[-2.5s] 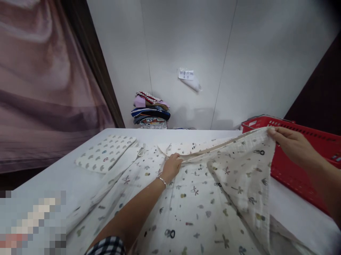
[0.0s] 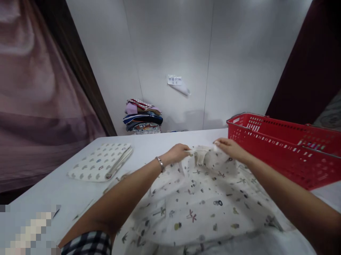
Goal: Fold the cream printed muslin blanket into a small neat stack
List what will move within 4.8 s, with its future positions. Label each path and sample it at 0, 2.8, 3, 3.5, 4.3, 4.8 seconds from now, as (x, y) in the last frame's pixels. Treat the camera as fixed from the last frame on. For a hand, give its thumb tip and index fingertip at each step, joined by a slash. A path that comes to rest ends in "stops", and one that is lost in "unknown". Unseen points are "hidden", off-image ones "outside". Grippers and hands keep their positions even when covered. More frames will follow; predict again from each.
cream printed muslin blanket: (200, 198) (189, 223) (180, 228) (174, 223) (167, 235) (169, 238)
left hand: (190, 154)/(192, 155) (154, 226)/(166, 217) (150, 208)/(156, 195) (149, 194)/(143, 195) (146, 195)/(145, 189) (149, 200)/(148, 188)
right hand: (216, 144)/(214, 145) (236, 178)/(235, 170) (195, 188)/(195, 190) (177, 178)/(176, 193) (160, 206)/(152, 199) (159, 195)/(154, 189)

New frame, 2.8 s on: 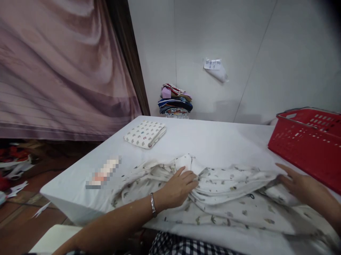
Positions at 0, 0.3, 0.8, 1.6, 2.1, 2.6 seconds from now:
cream printed muslin blanket: (216, 198) (211, 198) (202, 194) (196, 199) (200, 201) (201, 207)
left hand: (188, 189)/(198, 186) (185, 174)/(190, 167) (181, 165)/(176, 165) (182, 164)/(179, 160) (185, 168)/(182, 160) (182, 173)/(181, 158)
right hand: (277, 176)/(276, 169) (230, 171)/(228, 173) (208, 159)/(205, 171) (191, 176)/(184, 169) (193, 167)/(187, 162) (190, 176)/(186, 167)

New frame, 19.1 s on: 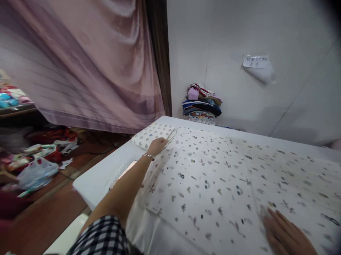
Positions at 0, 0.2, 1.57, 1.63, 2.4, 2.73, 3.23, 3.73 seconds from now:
cream printed muslin blanket: (240, 184) (238, 184) (246, 204) (243, 203) (232, 191) (228, 179) (230, 177) (232, 178)
left hand: (167, 142)/(166, 145) (153, 164)/(152, 169) (130, 193)/(133, 189) (130, 193)/(132, 190) unknown

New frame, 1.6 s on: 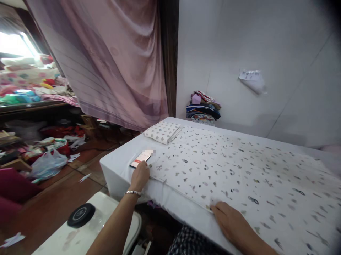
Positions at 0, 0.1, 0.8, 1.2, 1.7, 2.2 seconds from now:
cream printed muslin blanket: (234, 174) (232, 173) (224, 166) (222, 160) (224, 160) (226, 160)
right hand: (218, 214)/(210, 210) (217, 215)/(209, 210) (279, 253)/(265, 237) outside outside outside

